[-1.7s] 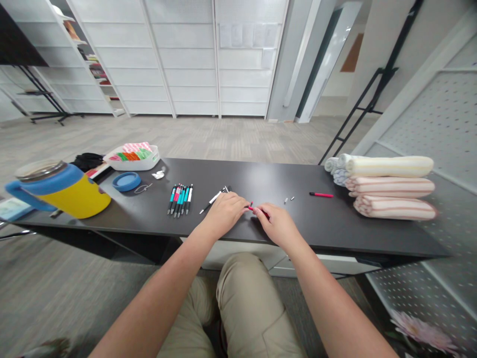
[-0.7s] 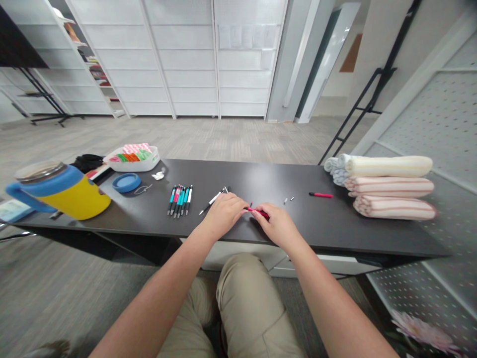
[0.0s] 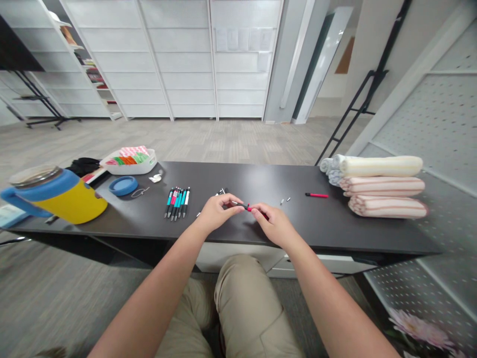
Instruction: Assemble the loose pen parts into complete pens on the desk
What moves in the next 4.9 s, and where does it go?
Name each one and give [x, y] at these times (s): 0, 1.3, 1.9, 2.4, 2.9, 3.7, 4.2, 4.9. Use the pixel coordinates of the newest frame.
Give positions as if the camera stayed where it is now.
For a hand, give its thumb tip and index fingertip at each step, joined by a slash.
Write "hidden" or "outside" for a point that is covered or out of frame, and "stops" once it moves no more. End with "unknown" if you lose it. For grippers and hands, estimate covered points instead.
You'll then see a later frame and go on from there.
pink pen with black grip: [248, 208] [252, 204] [241, 197] [155, 201] [154, 202] [158, 203] stops
pink pen barrel with black grip: [317, 195] [317, 195] [317, 195] [317, 195] [315, 195] [316, 190] [265, 202] [212, 188]
white pen with black grip: [209, 203] [209, 203] [209, 203] [209, 203] [209, 203] [205, 194] hidden hidden
left hand: [244, 209]/[242, 204] [250, 202]/[251, 197] [226, 195]/[224, 192] [151, 209]/[148, 212] [155, 208]/[154, 208] [204, 200]/[202, 201] [223, 196]/[226, 194] [216, 192]/[220, 190]
right hand: [253, 211]/[249, 213] [256, 207]/[254, 212] [259, 206]/[256, 205] [268, 202]/[265, 209] [319, 199]/[319, 195] [319, 193]/[317, 191] [268, 207]/[265, 204] [242, 200]/[241, 197]

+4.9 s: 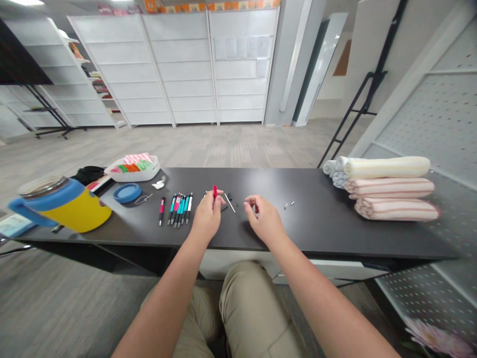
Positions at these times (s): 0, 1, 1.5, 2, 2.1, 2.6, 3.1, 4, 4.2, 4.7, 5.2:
pink pen barrel with black grip: [215, 194] [223, 206] [221, 201] [224, 202] [224, 202] [224, 201] [224, 199] [246, 204] [251, 207] [255, 221] [254, 219]
thin white ink refill: [230, 203] [230, 203] [230, 205] [234, 208] [234, 209] [234, 214] [279, 199] [286, 200] [280, 205] [268, 207] [270, 207]
left hand: [219, 198]/[223, 195] [225, 208]/[221, 211] [223, 203]/[220, 206] [224, 204]/[221, 208] [224, 204]/[222, 207] [224, 205]/[222, 208] [224, 203]/[221, 206] [243, 206]/[243, 206] [250, 211]/[251, 207] [248, 221]/[261, 214] [246, 219]/[253, 218]
right hand: [246, 205]/[244, 202] [236, 216]/[233, 210] [235, 217]/[234, 215] [243, 218]/[244, 218] [241, 219]/[244, 217] [246, 220]/[245, 220] [285, 209]/[284, 205] [282, 207]/[284, 209] [268, 212]/[268, 215] [257, 218]/[257, 221] [256, 215]/[259, 221]

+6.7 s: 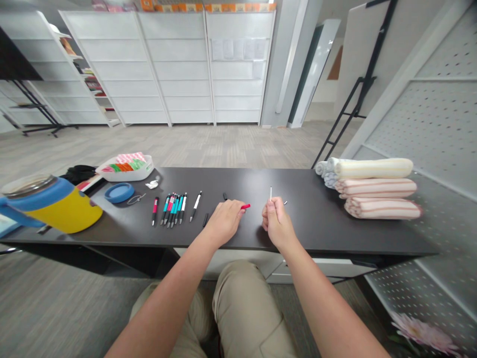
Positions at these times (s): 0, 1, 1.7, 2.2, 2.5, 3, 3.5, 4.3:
pink pen barrel with black grip: [244, 207] [246, 208] [247, 210] [246, 210] [245, 208] [211, 197] [210, 198] [227, 201]
thin white ink refill: hidden [262, 205] [261, 208] [260, 208] [253, 205] [202, 187] [198, 184] hidden
left hand: [243, 212]/[246, 209] [245, 213]/[245, 213] [246, 215]/[245, 215] [246, 215]/[246, 214] [243, 214]/[248, 209] [211, 190]/[214, 195] [203, 183]/[206, 191] [214, 186]/[214, 196]

